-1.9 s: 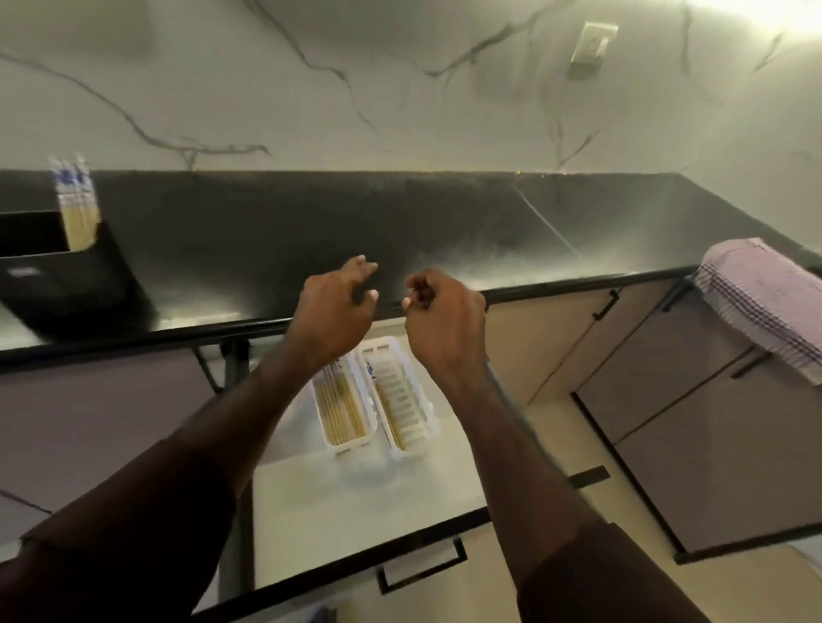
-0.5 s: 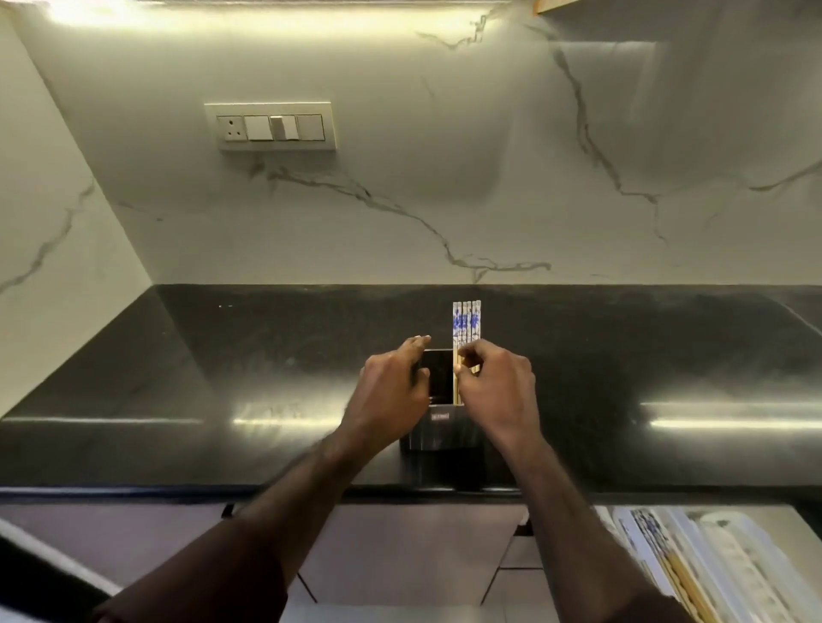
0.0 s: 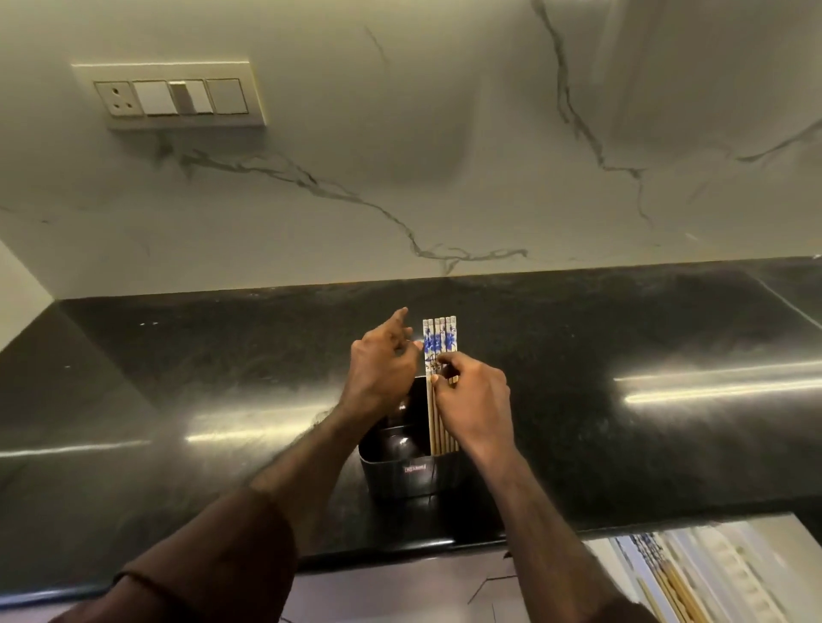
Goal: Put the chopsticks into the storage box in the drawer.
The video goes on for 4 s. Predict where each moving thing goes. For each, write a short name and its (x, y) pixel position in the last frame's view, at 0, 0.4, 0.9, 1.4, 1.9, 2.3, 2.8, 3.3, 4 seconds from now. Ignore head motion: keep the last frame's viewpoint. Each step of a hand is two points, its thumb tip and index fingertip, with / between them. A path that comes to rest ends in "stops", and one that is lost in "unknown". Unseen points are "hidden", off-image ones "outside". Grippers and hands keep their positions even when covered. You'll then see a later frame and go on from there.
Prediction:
bunch of wooden chopsticks with blue-patterned tops: (433, 392) (433, 389) (423, 390) (404, 356) (408, 388) (517, 616) outside outside outside
left hand: (419, 343)/(402, 304) (428, 338)/(418, 323) (429, 347)/(427, 340) (406, 300)/(402, 286) (411, 310)/(405, 279) (505, 531)/(499, 488) outside outside outside/(814, 608)
right hand: (435, 372)/(440, 348) (434, 371)/(440, 347) (428, 371)/(431, 348) (400, 376)/(401, 370) (407, 404)/(404, 390) (511, 621)/(506, 590) outside outside outside

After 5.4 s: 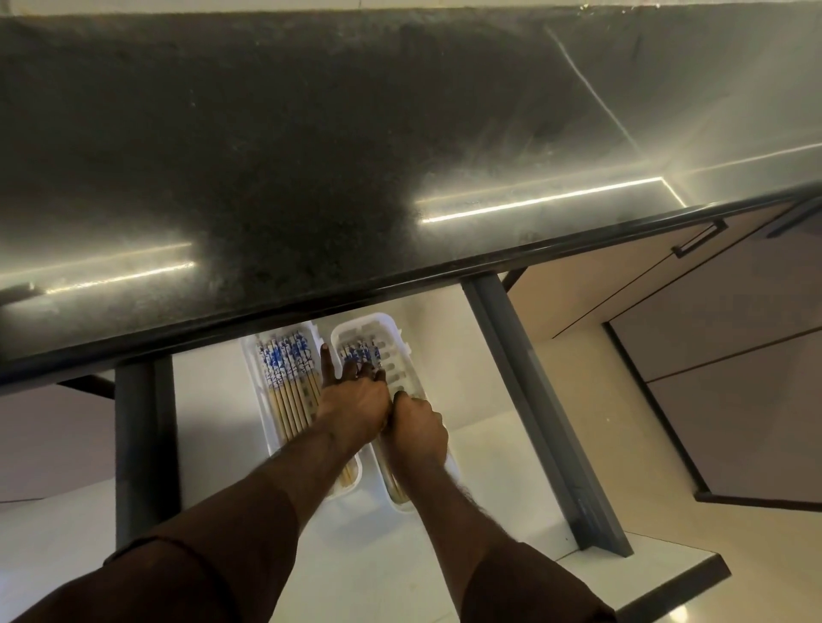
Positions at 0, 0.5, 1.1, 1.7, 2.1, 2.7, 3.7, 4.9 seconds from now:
bunch of wooden chopsticks with blue-patterned tops: (381, 417) (380, 426) (386, 439) stops
left hand: (374, 407)/(382, 367) (387, 406)/(389, 363) (401, 401)/(406, 373) (228, 537)/(220, 385) unknown
right hand: (395, 409)/(394, 406) (386, 410)/(388, 404) (437, 414)/(435, 399) (344, 546)/(347, 471) unknown

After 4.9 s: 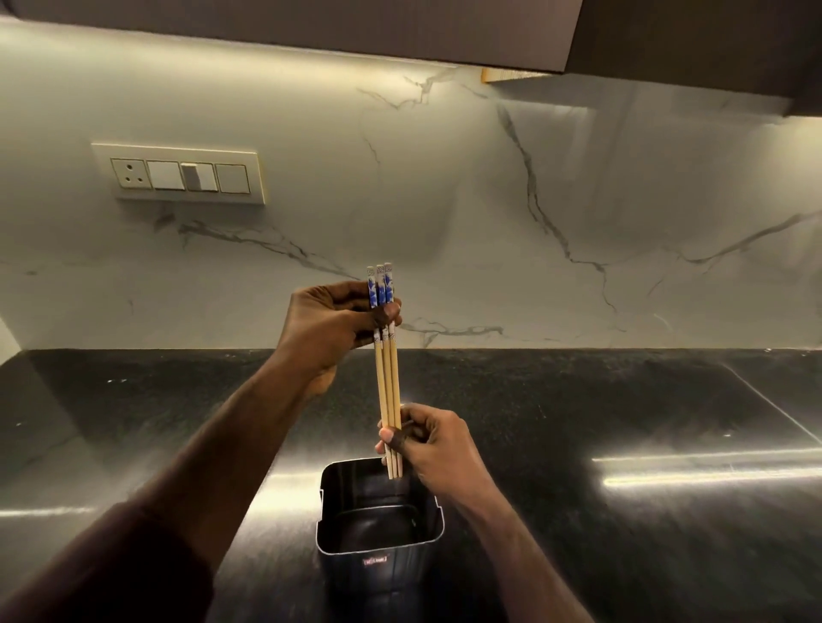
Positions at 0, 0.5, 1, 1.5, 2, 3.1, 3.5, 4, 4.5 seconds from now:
bunch of wooden chopsticks with blue-patterned tops: (387, 371) (398, 427) outside outside outside outside outside stops
left hand: (395, 311)/(392, 292) (404, 346)/(400, 317) outside/(694, 569) outside outside outside outside outside outside
right hand: (381, 432)/(380, 424) (393, 514)/(390, 501) outside outside outside outside outside outside outside

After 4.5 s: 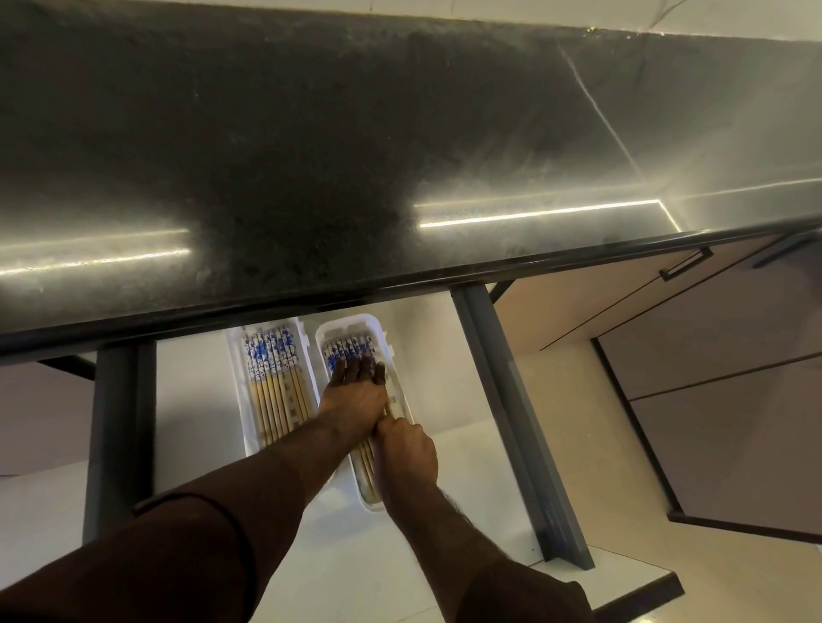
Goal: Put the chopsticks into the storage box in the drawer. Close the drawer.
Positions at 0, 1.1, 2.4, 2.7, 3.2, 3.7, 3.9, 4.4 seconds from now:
kitchen drawer with black handle: (343, 466) (343, 466) (343, 466) (345, 477) (343, 450) (329, 387) (322, 356) (322, 329)
left hand: (376, 408)/(380, 361) (370, 404)/(376, 371) outside outside outside outside (229, 618)/(148, 566) (197, 463)/(126, 409)
right hand: (372, 428)/(379, 424) (381, 429)/(391, 421) outside outside outside (374, 616)/(371, 593) (363, 558)/(359, 539) (336, 423)/(336, 416)

